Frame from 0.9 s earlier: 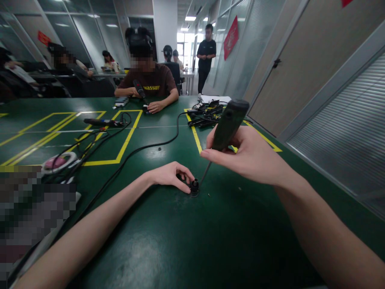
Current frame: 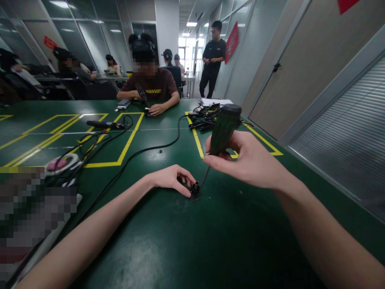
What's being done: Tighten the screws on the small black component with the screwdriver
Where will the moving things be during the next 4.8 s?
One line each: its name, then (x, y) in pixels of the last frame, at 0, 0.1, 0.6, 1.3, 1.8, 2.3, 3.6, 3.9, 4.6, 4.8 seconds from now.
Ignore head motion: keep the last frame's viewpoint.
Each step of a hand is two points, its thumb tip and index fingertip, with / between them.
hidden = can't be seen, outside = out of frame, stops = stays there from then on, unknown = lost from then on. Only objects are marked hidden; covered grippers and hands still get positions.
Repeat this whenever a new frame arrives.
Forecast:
green and black screwdriver: (220, 141) (220, 142) (220, 142) (227, 143) (223, 141) stops

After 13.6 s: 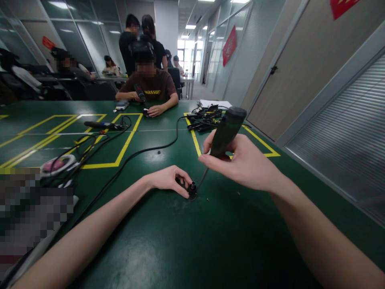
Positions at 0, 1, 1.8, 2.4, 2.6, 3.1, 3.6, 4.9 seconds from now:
right hand: (200, 159)/(206, 158) (201, 160)/(206, 158) (203, 159)/(206, 156) (199, 157)/(205, 158) (200, 157)/(205, 157) (204, 159)/(204, 155) (200, 156)/(205, 156) (198, 161)/(197, 159)

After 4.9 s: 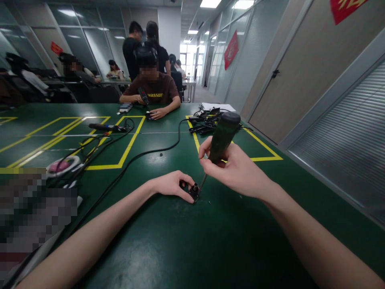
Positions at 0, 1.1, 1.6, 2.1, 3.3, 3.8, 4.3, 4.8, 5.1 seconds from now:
right hand: (200, 164)/(199, 162) (201, 169)/(200, 164) (202, 170)/(199, 163) (202, 170)/(198, 163) (203, 171)/(197, 161) (204, 172)/(196, 161) (204, 174)/(196, 160) (204, 173)/(196, 153) (205, 174)/(198, 157)

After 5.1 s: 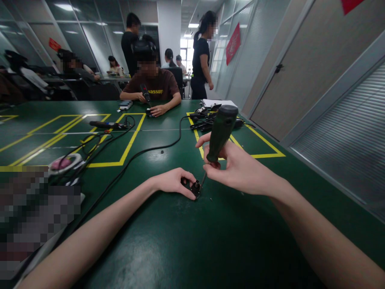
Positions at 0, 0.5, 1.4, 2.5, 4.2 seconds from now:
right hand: (206, 170)/(200, 153) (200, 165)/(197, 154) (203, 165)/(196, 154) (201, 167)/(196, 156) (202, 168)/(195, 160)

